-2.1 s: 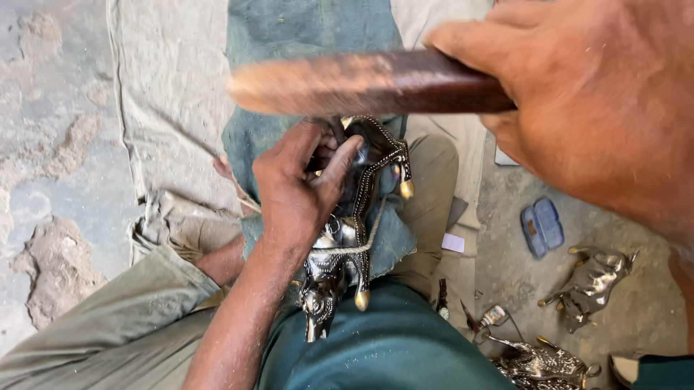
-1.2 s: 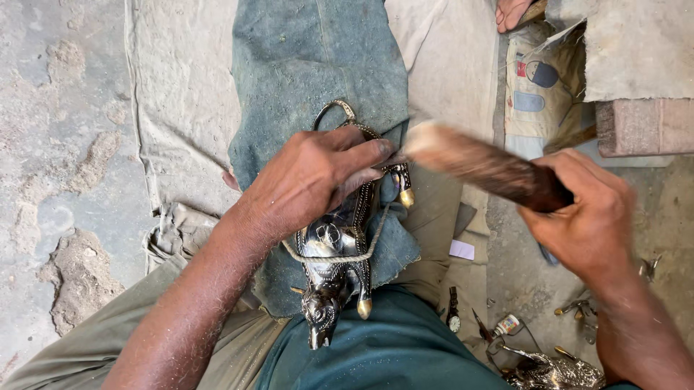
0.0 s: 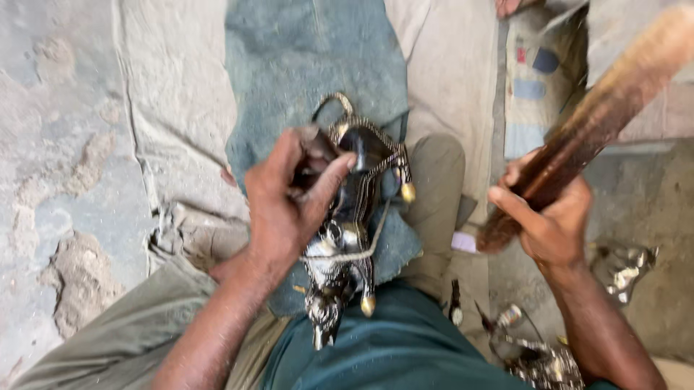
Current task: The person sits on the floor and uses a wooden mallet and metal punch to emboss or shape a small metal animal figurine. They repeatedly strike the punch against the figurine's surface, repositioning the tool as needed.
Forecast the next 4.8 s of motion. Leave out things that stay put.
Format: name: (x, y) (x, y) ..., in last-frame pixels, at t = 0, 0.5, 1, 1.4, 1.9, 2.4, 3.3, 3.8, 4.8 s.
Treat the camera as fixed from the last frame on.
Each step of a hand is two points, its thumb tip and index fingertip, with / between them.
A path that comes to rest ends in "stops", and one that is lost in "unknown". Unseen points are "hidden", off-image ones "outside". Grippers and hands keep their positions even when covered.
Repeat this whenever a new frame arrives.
wooden stick mallet: (580, 135) (473, 126) (456, 58) (486, 99) (498, 119) (496, 154) (499, 175) (464, 186) (433, 197)
metal punch with brass band: (325, 149) (318, 154) (327, 148) (345, 144) (361, 146) (389, 149) (389, 161) (381, 170) (137, 203)
left hand: (352, 161)/(325, 140) (343, 159)/(315, 155) (354, 158)/(326, 160) (365, 160)/(349, 134) (374, 165)/(364, 135) (389, 171)/(400, 136) (381, 183)/(398, 152) (372, 179)/(395, 156) (152, 205)/(149, 195)
right hand: (500, 193)/(525, 167) (570, 146)/(542, 71) (543, 124)/(516, 52) (535, 131)/(536, 71) (535, 160)/(549, 108) (492, 196)/(511, 165) (492, 210)/(516, 173) (480, 213)/(494, 197) (407, 201)/(415, 199)

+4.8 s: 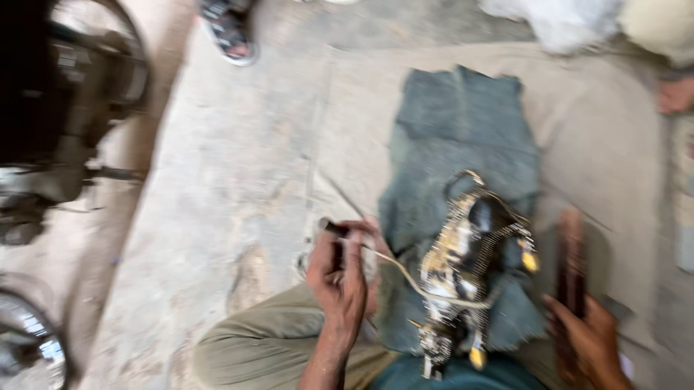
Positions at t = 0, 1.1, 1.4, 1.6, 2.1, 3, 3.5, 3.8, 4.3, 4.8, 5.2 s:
metal punch with brass band: (338, 232) (175, 211) (193, 252) (174, 248) (277, 232) (167, 276) (262, 245) (326, 250) (419, 244) (449, 264) (405, 254)
left hand: (346, 235)/(346, 229) (117, 260)/(144, 167) (188, 234)/(137, 206) (159, 239)/(100, 220) (226, 233)/(295, 171) (92, 311)/(125, 196) (198, 254)/(271, 174) (274, 237)/(346, 194) (429, 250)/(433, 233) (437, 244)/(452, 253) (395, 238)/(408, 240)
right hand: (538, 287)/(548, 289) (540, 291)/(548, 291) (539, 290)/(545, 291) (540, 294)/(548, 290) (541, 295)/(550, 294) (544, 294)/(551, 289) (543, 296)/(550, 291) stops

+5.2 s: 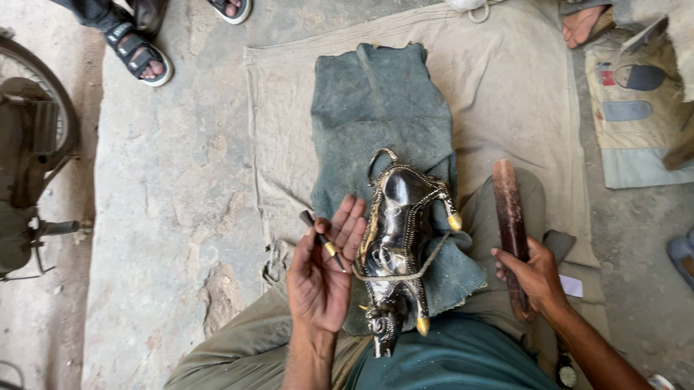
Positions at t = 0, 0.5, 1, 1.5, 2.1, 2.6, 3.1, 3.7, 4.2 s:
metal punch with brass band: (324, 241) (314, 241) (275, 245) (259, 250) (259, 251) (12, 353) (187, 256) (321, 258) (302, 260)
left hand: (312, 228)/(324, 227) (300, 227)/(316, 229) (258, 241)/(274, 233) (241, 244)/(255, 239) (241, 247)/(255, 240) (43, 348)/(16, 325) (175, 262)/(174, 238) (307, 249)/(321, 246) (289, 253)/(303, 251)

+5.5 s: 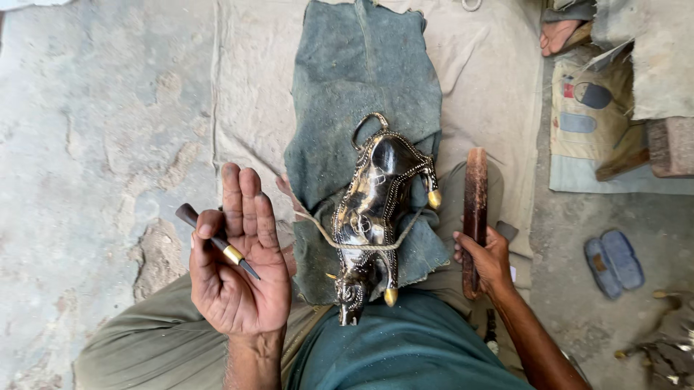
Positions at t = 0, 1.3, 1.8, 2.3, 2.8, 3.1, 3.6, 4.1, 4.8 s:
wooden stick mallet: (474, 222) (474, 224) (474, 226) (581, 132) (402, 101) (358, 90) (364, 71) (638, 67) (516, 201)
metal punch with brass band: (219, 242) (31, 334) (333, 176) (337, 151) (344, 157) (347, 156) (357, 153) (362, 144) (402, 160)
left hand: (198, 231)/(210, 236) outside/(23, 314) (342, 180)/(342, 168) (354, 161)/(342, 151) (358, 168)/(332, 142) (361, 168)/(335, 144) (370, 164)/(353, 146) (378, 161)/(369, 131) (395, 176)/(416, 144)
right hand: (447, 224)/(453, 206) (447, 225)/(451, 223) (450, 230)/(455, 223) (510, 211)/(524, 168) (496, 102)/(466, 52) (460, 95)/(425, 40) (472, 103)/(429, 26) (550, 167)/(569, 130) (517, 242)/(535, 207)

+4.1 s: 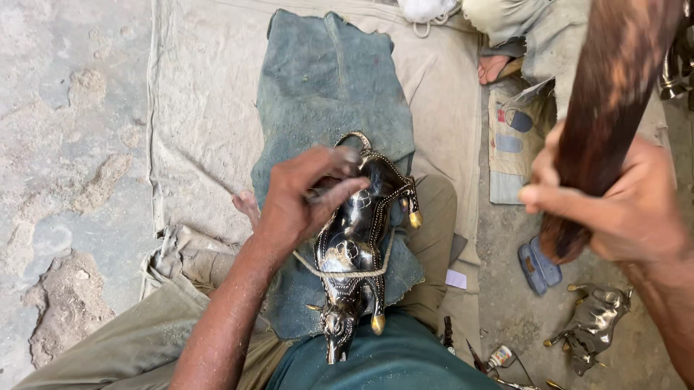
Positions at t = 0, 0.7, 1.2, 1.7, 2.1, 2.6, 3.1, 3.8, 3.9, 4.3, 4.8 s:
wooden stick mallet: (602, 114) (485, 222) (483, 215) (530, 183) (568, 97) (397, 56) (403, 106) (400, 93) (439, 81) (434, 246) (530, 192)
metal punch with brass band: (347, 168) (390, 186) (382, 189) (374, 183) (350, 171) (327, 170) (331, 166) (295, 185) (250, 199) (255, 231) (344, 213)
left hand: (363, 186)/(354, 155) (383, 202)/(403, 170) (380, 201)/(394, 179) (375, 196)/(386, 168) (359, 187)/(349, 154) (346, 183)/(323, 164) (348, 181)/(328, 165) (322, 187)/(306, 187) (280, 197)/(264, 193) (275, 240)/(268, 231) (353, 235)/(347, 208)
right hand: (529, 196)/(543, 164) (487, 260)/(502, 228) (498, 243)/(510, 215) (508, 226)/(520, 213) (505, 153)/(510, 98) (469, 113)/(437, 78) (458, 123)/(436, 79) (473, 140)/(468, 92) (466, 137)/(471, 97) (421, 254)/(422, 243) (471, 253)/(487, 220)

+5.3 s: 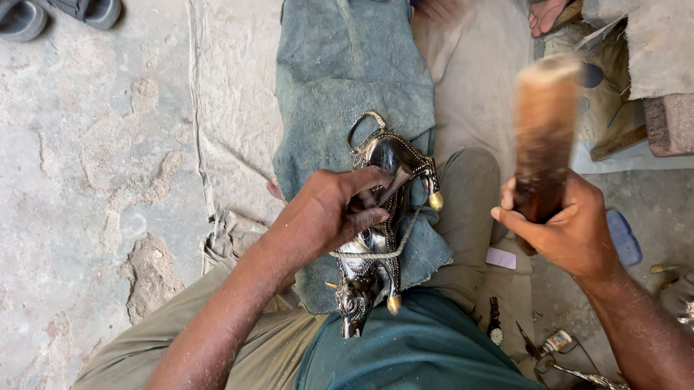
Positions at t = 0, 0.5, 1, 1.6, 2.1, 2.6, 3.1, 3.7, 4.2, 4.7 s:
wooden stick mallet: (542, 157) (481, 179) (477, 171) (504, 125) (554, 107) (471, 134) (534, 77) (534, 74) (532, 60) (482, 112)
metal punch with brass band: (389, 190) (393, 192) (387, 187) (379, 185) (378, 180) (373, 178) (368, 179) (362, 181) (359, 183) (371, 185)
left hand: (385, 217)/(391, 178) (384, 220)/(392, 182) (382, 216)/(384, 179) (381, 213)/(382, 174) (378, 211)/(379, 172) (374, 210)/(374, 170) (372, 210)/(372, 166) (369, 210)/(363, 168) (367, 210)/(360, 169) (375, 215)/(375, 170)
right hand: (499, 214)/(508, 195) (502, 211)/(496, 180) (506, 200)/(501, 166) (506, 179)/(499, 145) (510, 165)/(509, 131) (513, 161)/(506, 132) (506, 146)/(503, 109) (507, 141)/(501, 102) (502, 138)/(492, 99) (525, 152)/(521, 112)

